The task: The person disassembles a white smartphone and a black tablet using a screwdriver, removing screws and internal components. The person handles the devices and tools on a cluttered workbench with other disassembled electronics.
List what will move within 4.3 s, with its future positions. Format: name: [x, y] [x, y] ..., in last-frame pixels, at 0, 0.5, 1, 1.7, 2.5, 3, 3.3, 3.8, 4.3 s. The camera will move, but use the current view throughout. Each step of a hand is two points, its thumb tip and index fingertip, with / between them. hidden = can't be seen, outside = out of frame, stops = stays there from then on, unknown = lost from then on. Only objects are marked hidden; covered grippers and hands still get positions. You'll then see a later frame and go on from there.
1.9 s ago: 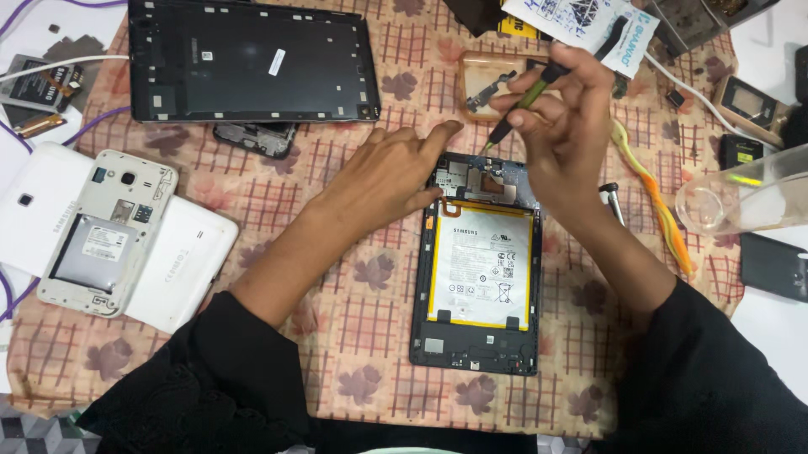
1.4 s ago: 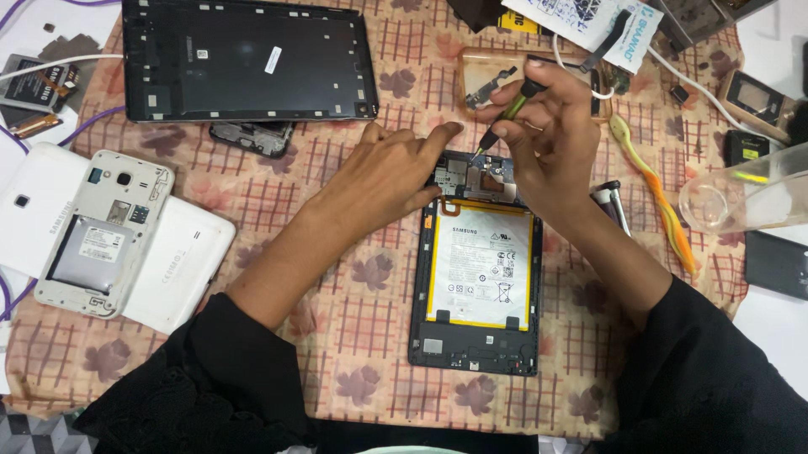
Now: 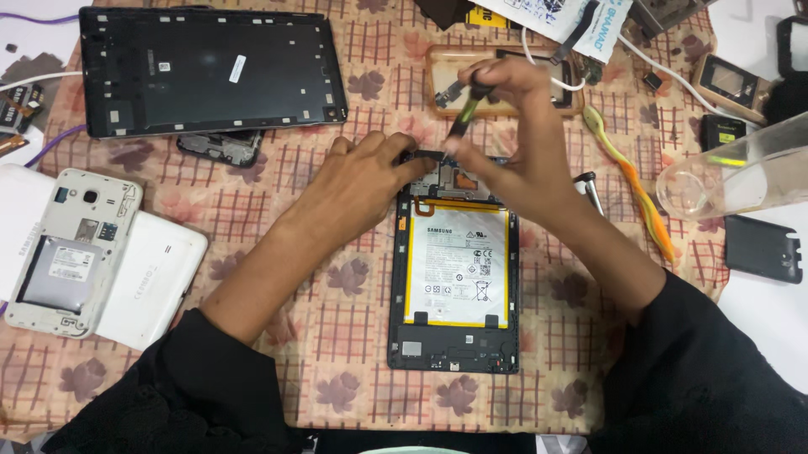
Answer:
left hand: [378, 180]/[424, 162] [392, 182]/[425, 161] [396, 182]/[427, 162] [395, 184]/[424, 162] [389, 188]/[426, 165] [415, 191]/[416, 171] stops

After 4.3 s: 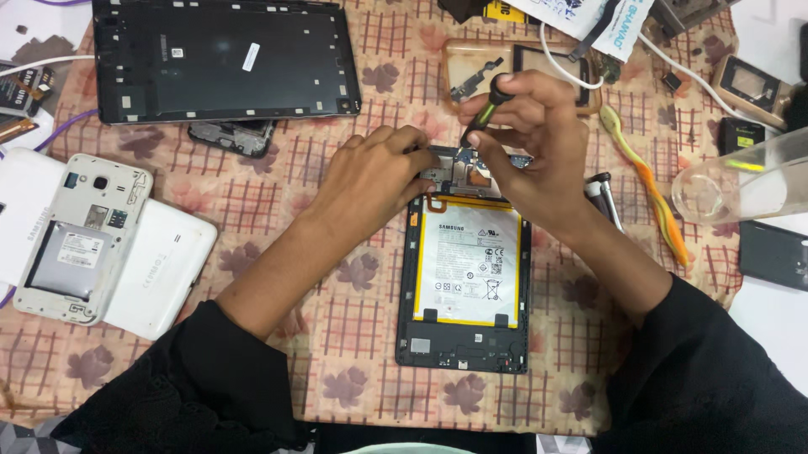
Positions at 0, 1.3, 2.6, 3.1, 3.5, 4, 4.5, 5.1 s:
green and black screwdriver: [481, 117] [484, 125] [447, 139] [448, 135] [449, 134] [464, 142] [453, 134] [455, 136]
left hand: [428, 190]/[427, 169] [422, 183]/[424, 167] [421, 188]/[418, 162] [415, 189]/[427, 167] [404, 194]/[431, 146] [408, 193]/[432, 136] [402, 191]/[427, 155] [415, 172]/[430, 163]
right hand: [474, 134]/[504, 81] [485, 140]/[516, 98] [436, 157]/[451, 114] [439, 161]/[460, 111] [446, 162]/[472, 111] [455, 149]/[484, 112] [451, 158]/[472, 108] [460, 150]/[475, 99]

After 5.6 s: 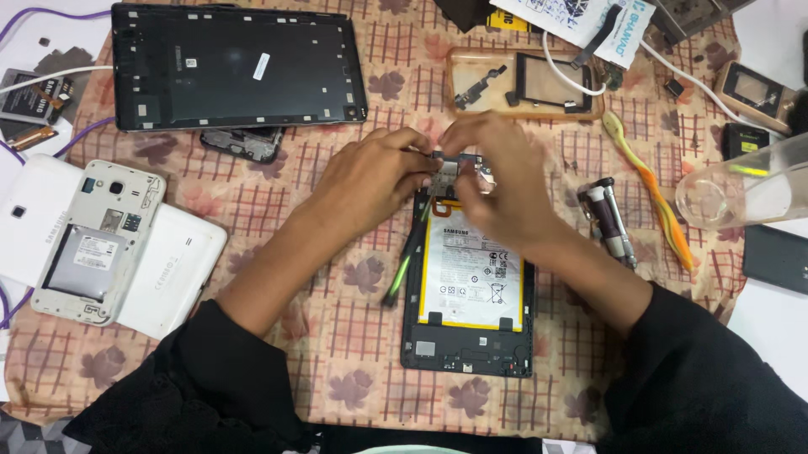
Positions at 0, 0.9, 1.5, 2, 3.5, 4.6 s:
green and black screwdriver: [407, 259] [480, 141] [465, 147] [464, 148] [461, 141] [489, 118]
right hand: [468, 170]/[453, 153] [481, 152]/[500, 120] [468, 154]/[495, 125] [465, 154]/[490, 123] [458, 154]/[478, 103] [483, 132]/[516, 82]

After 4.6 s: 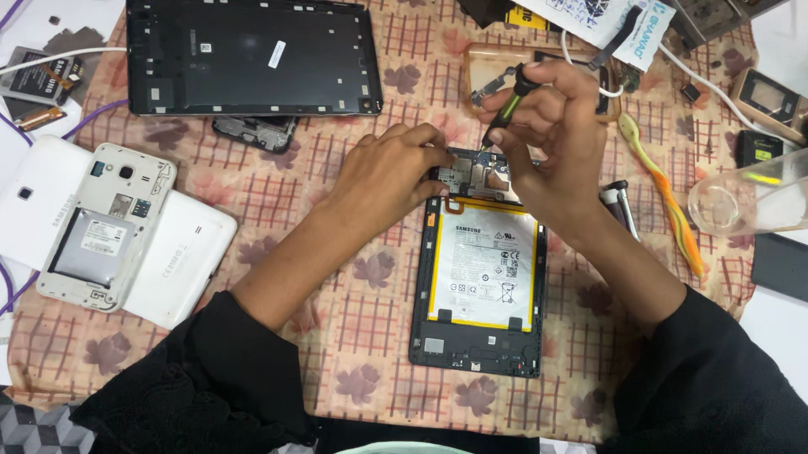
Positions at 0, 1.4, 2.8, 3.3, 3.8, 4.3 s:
green and black screwdriver: [504, 115] [509, 115] [447, 139] [467, 131] stops
left hand: [443, 194]/[447, 166] [440, 197]/[445, 167] [430, 206]/[449, 159] stops
right hand: [498, 127]/[535, 77] [503, 132]/[546, 83] [444, 153]/[461, 107] [461, 145]/[488, 96] [469, 140]/[488, 102] [458, 142]/[483, 92]

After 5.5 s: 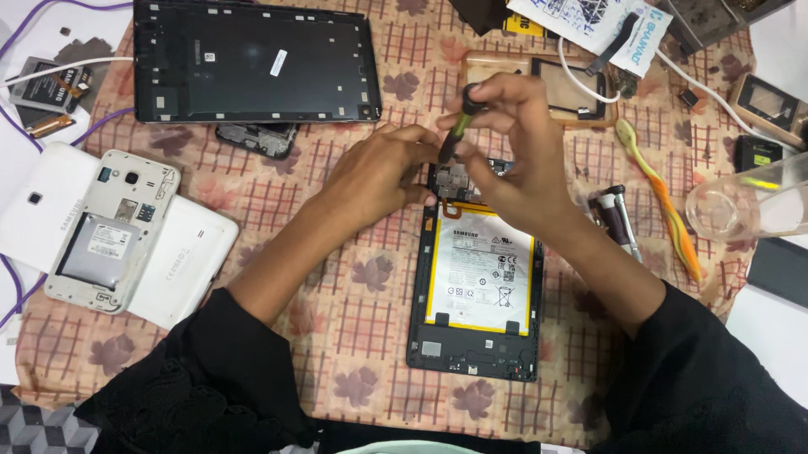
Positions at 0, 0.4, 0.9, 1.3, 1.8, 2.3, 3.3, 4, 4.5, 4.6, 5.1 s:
left hand: [427, 206]/[440, 162] [425, 204]/[439, 162] [426, 206]/[441, 164] [425, 205]/[440, 163] [427, 208]/[442, 160] [421, 188]/[439, 161] [413, 175]/[438, 163] [423, 178]/[439, 160] [419, 171]/[434, 160] stops
right hand: [459, 148]/[477, 99] [453, 152]/[471, 103] [455, 146]/[471, 98] [452, 151]/[470, 100] [447, 151]/[468, 100] [454, 150]/[477, 98] [462, 142]/[486, 90] [458, 142]/[496, 88] [453, 147]/[486, 95] [454, 149]/[485, 95] [455, 149]/[472, 101]

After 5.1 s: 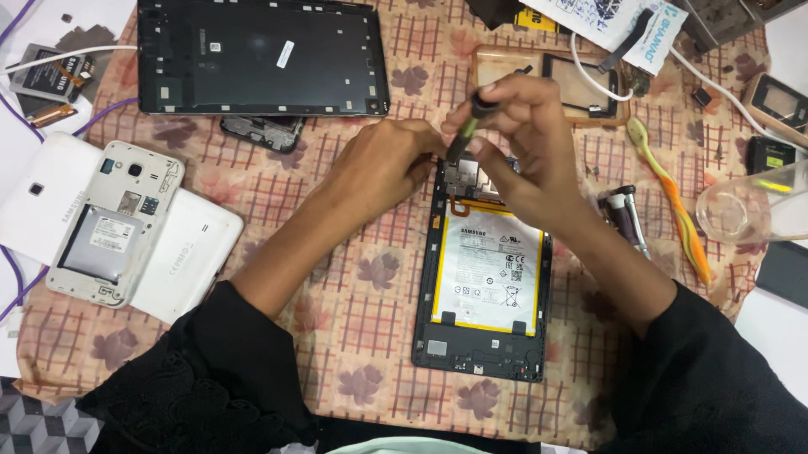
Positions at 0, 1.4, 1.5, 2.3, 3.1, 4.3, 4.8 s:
green and black screwdriver: [465, 132] [521, 115] [516, 119] [498, 122] stops
left hand: [425, 168]/[443, 154] [428, 163]/[439, 147] [430, 162]/[439, 147] [445, 166]/[445, 151] [438, 158]/[446, 138] [439, 157]/[448, 137] [427, 178]/[451, 148]
right hand: [464, 146]/[484, 97] [512, 124]/[568, 69] [509, 130]/[560, 73] [488, 138]/[524, 82] [486, 139]/[519, 78] [486, 134]/[523, 71] [485, 134]/[524, 65]

